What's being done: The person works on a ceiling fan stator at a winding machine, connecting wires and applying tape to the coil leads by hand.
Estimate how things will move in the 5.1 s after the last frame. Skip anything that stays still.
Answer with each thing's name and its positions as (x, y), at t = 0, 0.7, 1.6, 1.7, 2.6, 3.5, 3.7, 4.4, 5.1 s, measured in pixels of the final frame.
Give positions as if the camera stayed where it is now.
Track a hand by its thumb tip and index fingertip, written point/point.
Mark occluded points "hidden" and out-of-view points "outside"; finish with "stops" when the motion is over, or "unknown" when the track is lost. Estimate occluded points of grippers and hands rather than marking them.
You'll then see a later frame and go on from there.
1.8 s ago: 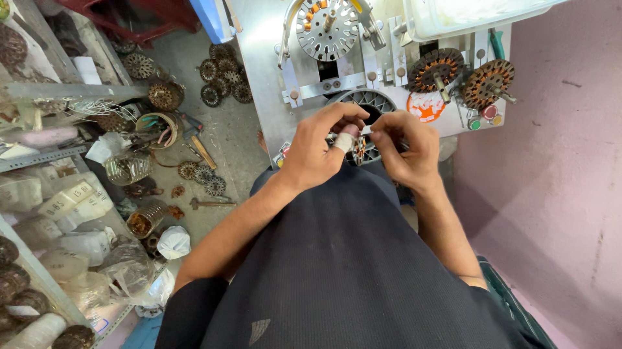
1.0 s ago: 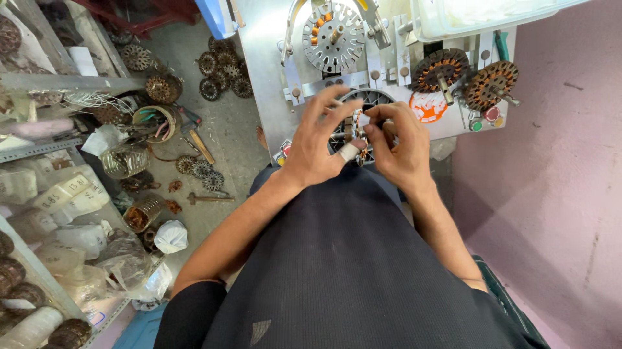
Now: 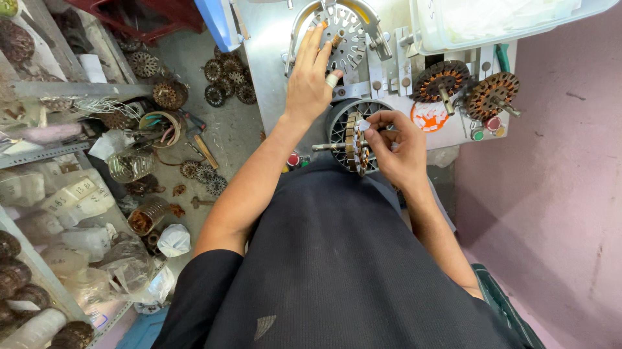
copper-wound stator with white slot inserts: (356, 143) (356, 143) (355, 144) (355, 139) (356, 136) (347, 125) stops
partly wound silver stator: (337, 39) (338, 29) (322, 29) stops
small white insulation piece: hidden hidden hidden hidden hidden hidden hidden (381, 167) (363, 158)
left hand: (340, 73)/(329, 44) (338, 59)/(330, 31) (365, 179)/(361, 104) (366, 175)/(362, 101) (367, 169)/(370, 105) (366, 193)/(380, 186) (376, 196)/(383, 186) (365, 195)/(363, 179) (354, 160)/(358, 152)
right hand: (368, 132)/(371, 120) (368, 132)/(372, 120) (364, 133)/(366, 126) (361, 136)/(366, 126) (386, 151)/(390, 140) (375, 159)/(349, 172) (368, 168)/(365, 186) (384, 171)/(381, 169) (366, 166)/(370, 159)

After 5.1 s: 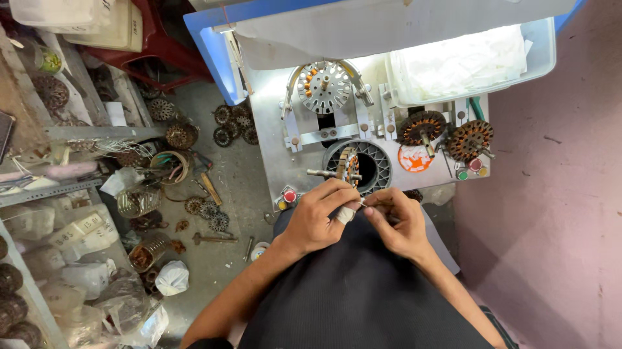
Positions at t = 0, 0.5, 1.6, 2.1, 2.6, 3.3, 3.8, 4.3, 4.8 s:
copper-wound stator with white slot inserts: (349, 168) (349, 168) (343, 181) (330, 177) (330, 177) (330, 177) (330, 177) (339, 187) (344, 191)
small white insulation piece: (362, 203) (341, 190) (356, 185) hidden hidden hidden hidden hidden hidden
small white insulation piece: hidden hidden hidden hidden hidden (358, 209) (357, 203) (360, 176) hidden
left hand: (353, 205)/(356, 197) (333, 197)/(335, 188) (342, 198)/(337, 168) (346, 204)/(347, 193) (357, 221)/(357, 215) (345, 210)/(347, 203) (345, 212)/(344, 205) (354, 205)/(344, 165) (364, 213)/(355, 161)
right hand: (366, 210)/(370, 203) (347, 195)/(346, 183) (361, 187)/(364, 178) (408, 173)/(363, 166) (396, 188)/(359, 175) (368, 204)/(373, 200) (361, 209)/(365, 205) (364, 185)/(366, 173) (358, 184)/(359, 177)

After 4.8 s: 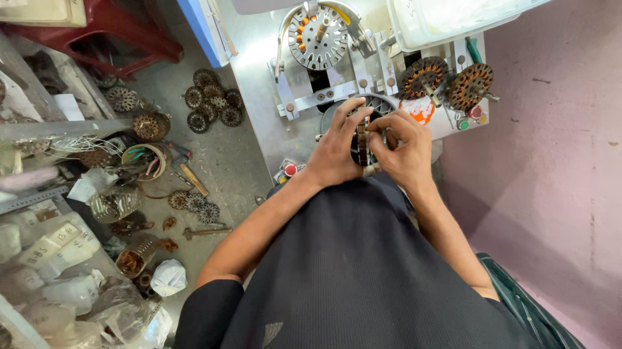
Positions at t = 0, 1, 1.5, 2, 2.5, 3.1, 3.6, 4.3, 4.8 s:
copper-wound stator with white slot inserts: (364, 142) (365, 127) (365, 119) (365, 119) (362, 134) (361, 138) (362, 138) (364, 118) (364, 118)
small white insulation piece: hidden hidden (382, 146) (379, 150) (370, 121) (364, 119) hidden hidden hidden
left hand: (381, 166)/(369, 108) (387, 167)/(389, 153) (377, 150)/(372, 127) (370, 159)/(373, 150) (375, 172)/(361, 98) (377, 176)/(361, 107) (375, 174)/(366, 108) (384, 166)/(385, 159) (372, 147)/(376, 144)
right hand: (373, 135)/(373, 128) (427, 113)/(377, 123) (390, 148)/(392, 142) (382, 154)/(386, 153) (374, 128)/(377, 117) (370, 145)/(373, 124) (370, 137)/(373, 131) (423, 114)/(381, 127) (383, 154)/(386, 153)

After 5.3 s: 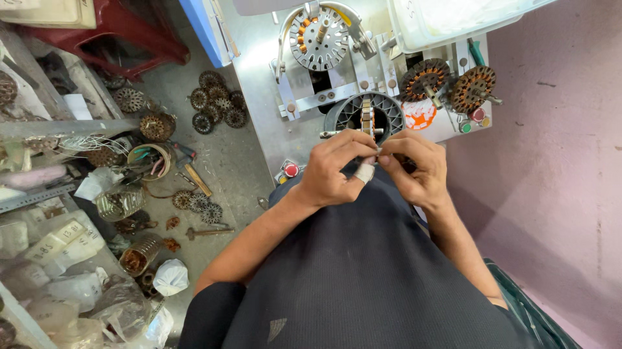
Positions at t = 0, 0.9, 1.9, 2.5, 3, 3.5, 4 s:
copper-wound stator with white slot inserts: (367, 121) (370, 136) stops
partly wound silver stator: (320, 39) (320, 39) (320, 39) (320, 39) (325, 50) (324, 44) (322, 36)
left hand: (368, 162)/(371, 153) (382, 169)/(371, 103) (387, 172)/(372, 103) (342, 101)/(330, 75) (330, 86)/(324, 70) (329, 78)/(323, 62) (324, 69)/(322, 57)
right hand: (382, 154)/(385, 149) (378, 129)/(380, 122) (381, 129)/(381, 123) (425, 114)/(400, 113) (423, 121)/(406, 116) stops

